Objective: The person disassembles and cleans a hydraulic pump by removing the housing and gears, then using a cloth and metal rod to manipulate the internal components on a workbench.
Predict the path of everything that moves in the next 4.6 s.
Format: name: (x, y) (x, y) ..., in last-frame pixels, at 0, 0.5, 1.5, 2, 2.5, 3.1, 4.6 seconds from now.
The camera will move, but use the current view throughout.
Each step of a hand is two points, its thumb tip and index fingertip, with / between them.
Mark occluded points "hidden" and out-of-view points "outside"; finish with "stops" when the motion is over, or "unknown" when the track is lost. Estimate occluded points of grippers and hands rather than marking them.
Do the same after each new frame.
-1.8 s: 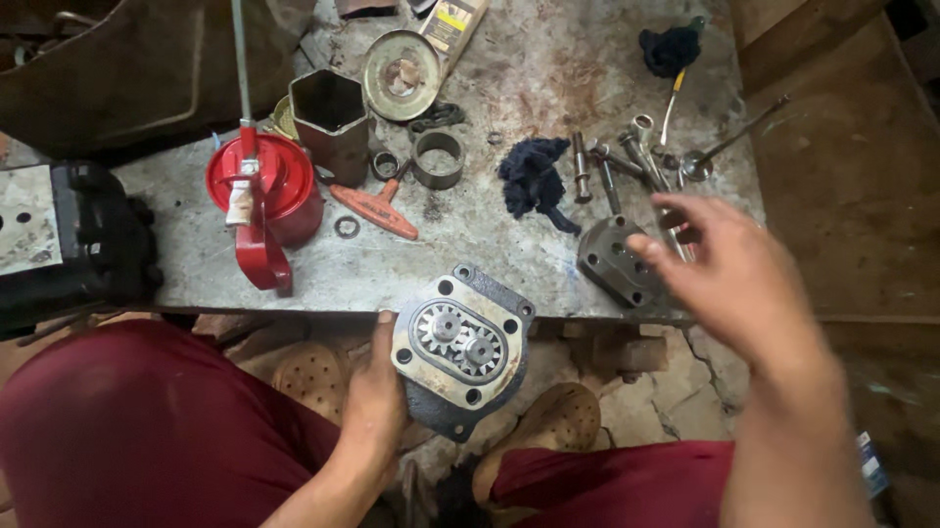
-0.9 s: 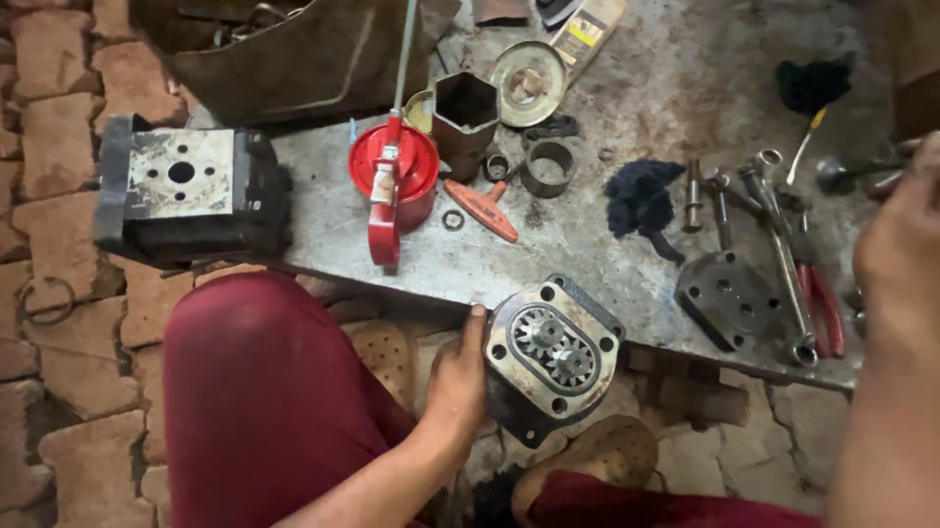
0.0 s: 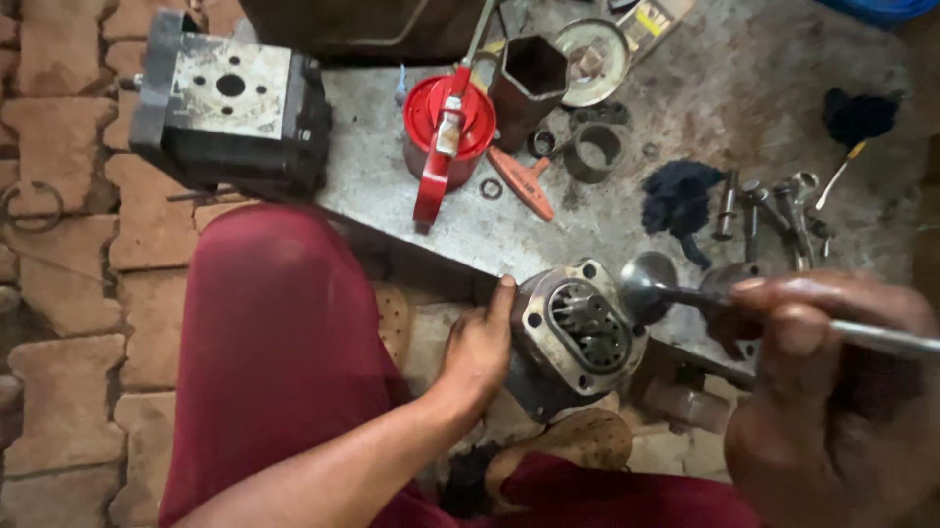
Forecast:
metal engine valve (rod with disc head): (764, 311) (712, 311) (673, 347) (685, 306) (679, 313) (675, 352) (779, 331)
right hand: (727, 313)/(707, 303) (650, 312)/(648, 294) (690, 362)/(661, 346) (715, 312)/(679, 321) (681, 329)/(653, 344) (687, 361)/(656, 371) (786, 301)/(758, 326)

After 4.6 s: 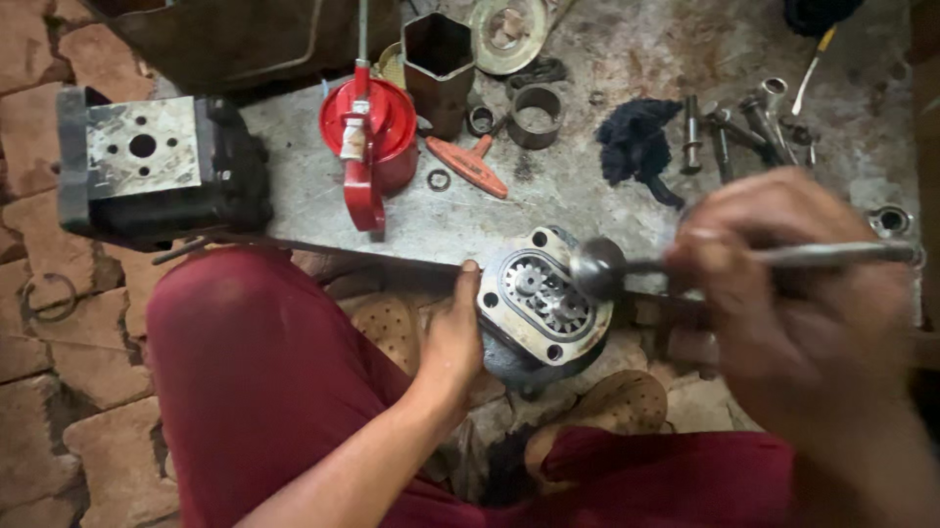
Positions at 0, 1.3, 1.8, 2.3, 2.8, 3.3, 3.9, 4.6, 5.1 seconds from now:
open gear pump housing with exposed gears: (543, 307) (538, 303) (548, 302) (561, 299) (545, 288) (573, 283) (593, 214) (596, 197) (603, 185)
metal engine valve (rod with disc head): (734, 261) (557, 184) stops
left hand: (468, 269)/(492, 299) (471, 268)/(481, 303) (468, 274)/(500, 303) (482, 269)/(509, 295) (471, 269)/(504, 295) (492, 264)/(534, 301) (507, 217)/(550, 270) (547, 257)/(531, 235) (555, 253)/(527, 216)
right hand: (689, 231)/(679, 263) (590, 301)/(585, 258) (552, 366)/(580, 243) (557, 351)/(587, 241) (542, 342)/(582, 226) (575, 325)/(597, 209) (615, 221)/(615, 148) (629, 180)/(612, 129) (638, 162)/(624, 125)

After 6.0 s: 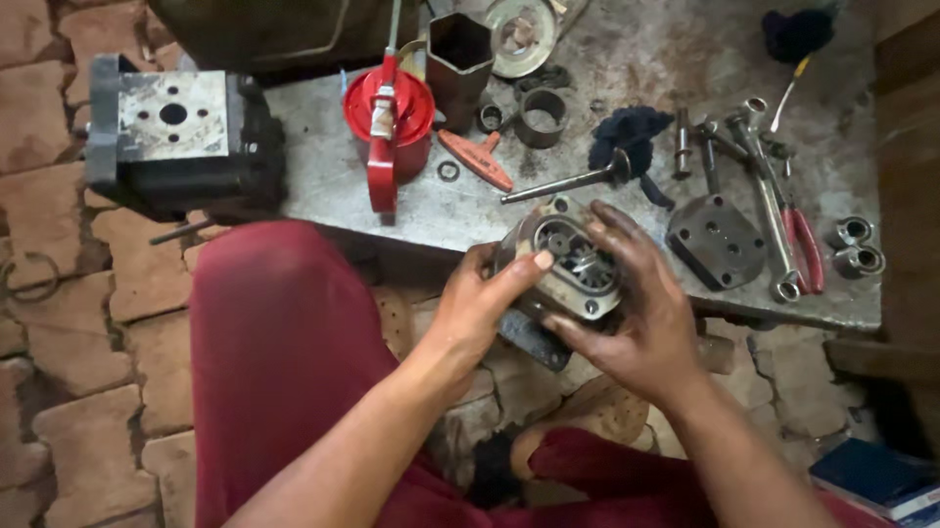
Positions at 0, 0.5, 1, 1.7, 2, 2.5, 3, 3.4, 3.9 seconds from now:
figure-eight metal bushing block: (855, 248) (855, 248) (855, 248) (855, 248) (852, 249) (832, 229) (607, 271) (600, 268) (619, 263)
left hand: (536, 259)/(518, 250) (570, 301)/(531, 245) (563, 292)/(522, 249) (558, 295)/(530, 254) (563, 292)/(525, 249) (573, 296)/(524, 249) (567, 296)/(526, 249) (550, 293)/(516, 254) (543, 288)/(519, 249)
right hand: (548, 323)/(589, 228) (558, 348)/(597, 251) (651, 306)/(664, 267) (820, 267)/(870, 240) (822, 256)/(862, 246) (796, 236)/(839, 219) (598, 304)/(629, 256) (593, 301)/(635, 250) (611, 294)/(657, 244)

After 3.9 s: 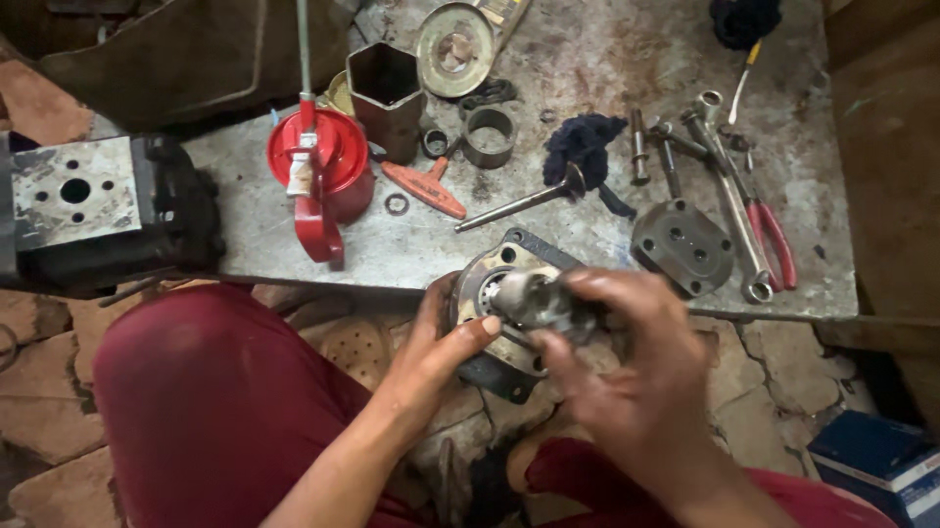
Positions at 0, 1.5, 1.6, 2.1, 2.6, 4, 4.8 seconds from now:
open gear pump housing with exposed gears: (514, 311) (521, 312) (521, 310) (522, 317) (526, 318) (458, 328) (481, 340)
figure-eight metal bushing block: (543, 304) (586, 233) stops
left hand: (485, 323)/(469, 274) (510, 341)/(480, 274) (507, 342)/(477, 278) (513, 344)/(477, 279) (513, 351)/(480, 276) (355, 300)/(444, 290) (369, 315)/(432, 279)
right hand: (546, 332)/(582, 278) (563, 364)/(582, 325) (560, 363)/(586, 326) (544, 353)/(580, 342) (565, 354)/(592, 351) (528, 384)/(532, 346) (558, 374)/(544, 327)

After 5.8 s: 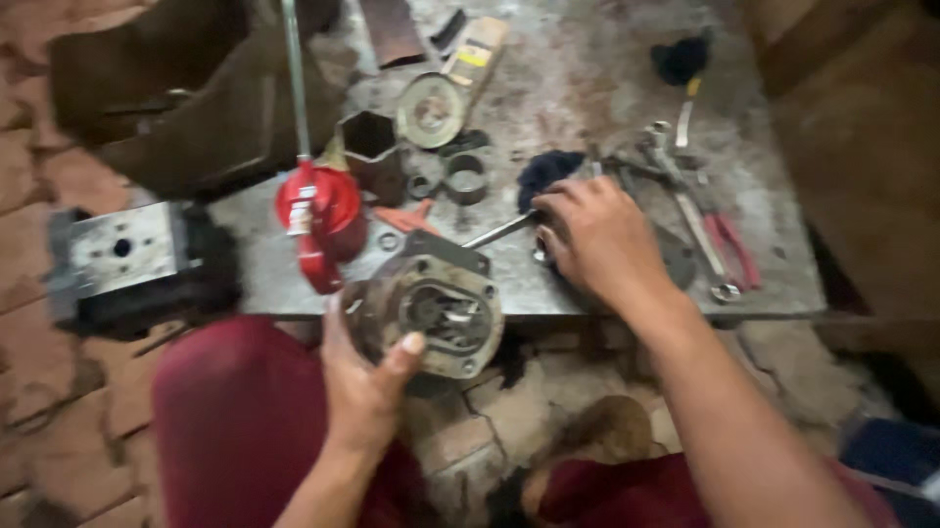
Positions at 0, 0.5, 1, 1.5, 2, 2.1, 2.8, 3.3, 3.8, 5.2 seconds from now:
open gear pump housing with exposed gears: (429, 308) (422, 304) (419, 298) (430, 300) (429, 305) (437, 300) (462, 307) (443, 318) stops
metal engine valve (rod with disc head): (504, 229) (497, 197) (632, 245) (593, 335) (574, 346) (607, 351) (551, 387) (713, 218) (738, 190) (712, 198)
left hand: (418, 337)/(376, 278) (407, 333)/(371, 278) (405, 320)/(381, 277) (421, 326)/(387, 278) (415, 328)/(383, 275) (414, 334)/(376, 273) (437, 366)/(389, 276) (399, 341)/(395, 287) (409, 322)/(409, 280) (402, 321)/(404, 281)
right hand: (547, 237)/(545, 205) (554, 181)/(542, 173) (588, 272)/(585, 260) (500, 335)/(513, 315) (517, 329)/(525, 312) (518, 335)/(525, 318) (519, 380)/(531, 362) (702, 241)/(726, 227) (733, 205)/(752, 208) (550, 266)/(564, 214)

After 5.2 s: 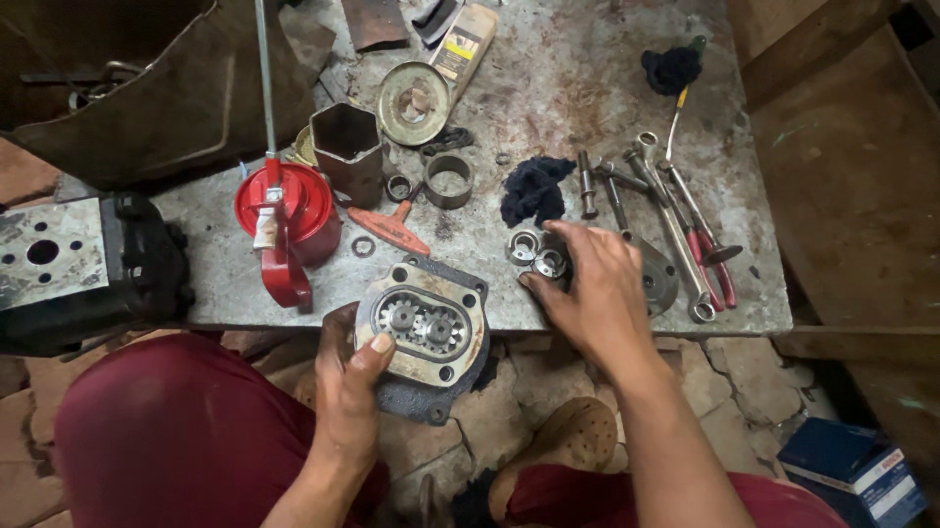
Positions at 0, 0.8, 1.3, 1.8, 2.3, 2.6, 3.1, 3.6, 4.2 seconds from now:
open gear pump housing with exposed gears: (423, 334) (430, 336) (436, 332) (440, 333) (448, 334) (449, 338) stops
figure-eight metal bushing block: (536, 255) (536, 255) (536, 255) (536, 255) (530, 252) (528, 251) (504, 259) (444, 323) (439, 328)
left hand: (377, 343)/(378, 294) (386, 348)/(384, 301) (392, 339)/(391, 305) (395, 339)/(395, 307) (401, 340)/(393, 285) (400, 340)/(405, 293) (410, 343)/(403, 299) (407, 343)/(403, 298) (396, 333)/(404, 297)
right hand: (534, 279)/(551, 226) (523, 268)/(537, 222) (518, 277)/(533, 219) (517, 271)/(536, 213) (519, 278)/(534, 220) (517, 270)/(521, 232) (495, 285)/(512, 247) (436, 353)/(441, 305) (431, 354)/(428, 304)

